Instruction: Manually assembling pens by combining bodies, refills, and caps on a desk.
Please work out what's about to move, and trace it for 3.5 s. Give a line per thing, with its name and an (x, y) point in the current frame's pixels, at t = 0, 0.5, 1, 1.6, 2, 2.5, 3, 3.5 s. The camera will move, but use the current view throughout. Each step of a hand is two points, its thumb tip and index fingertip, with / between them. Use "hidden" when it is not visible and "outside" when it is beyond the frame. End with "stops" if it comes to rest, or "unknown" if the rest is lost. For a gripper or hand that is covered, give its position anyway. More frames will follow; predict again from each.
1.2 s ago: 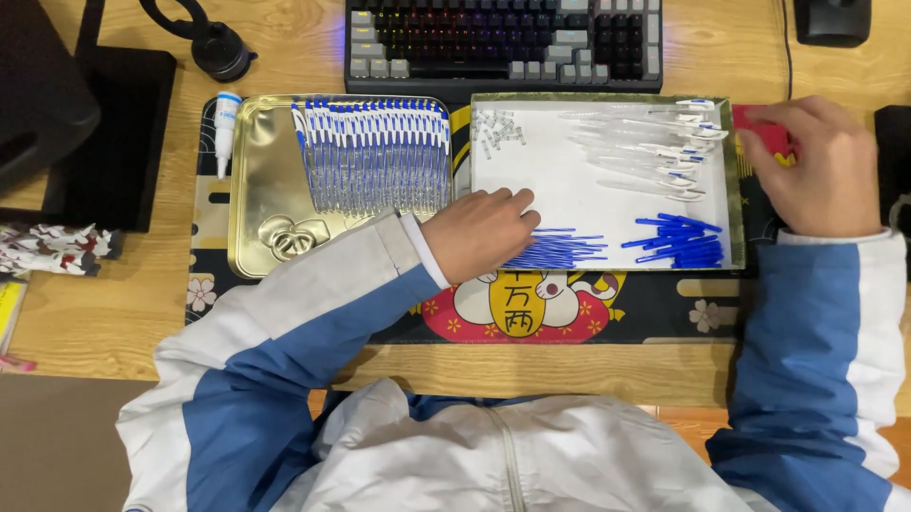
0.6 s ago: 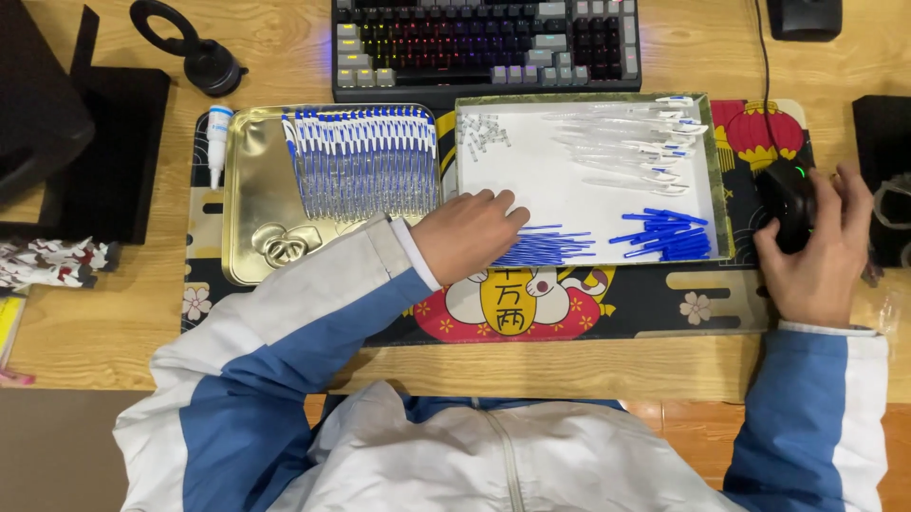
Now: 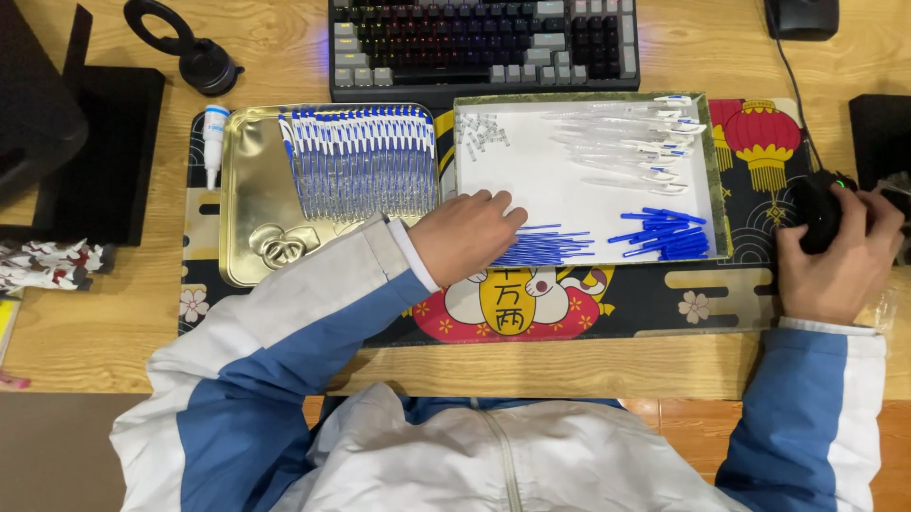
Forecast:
black wired computer mouse: (817, 210) (820, 210) (763, 207) (762, 209) (763, 209) (746, 210) (762, 210) (764, 212)
right hand: (805, 228)/(835, 189) (802, 226)/(839, 181) (753, 219)/(772, 180) (752, 219)/(773, 180) (753, 216)/(774, 178) (727, 223)/(751, 183) (753, 220)/(776, 184) (752, 226)/(778, 191)

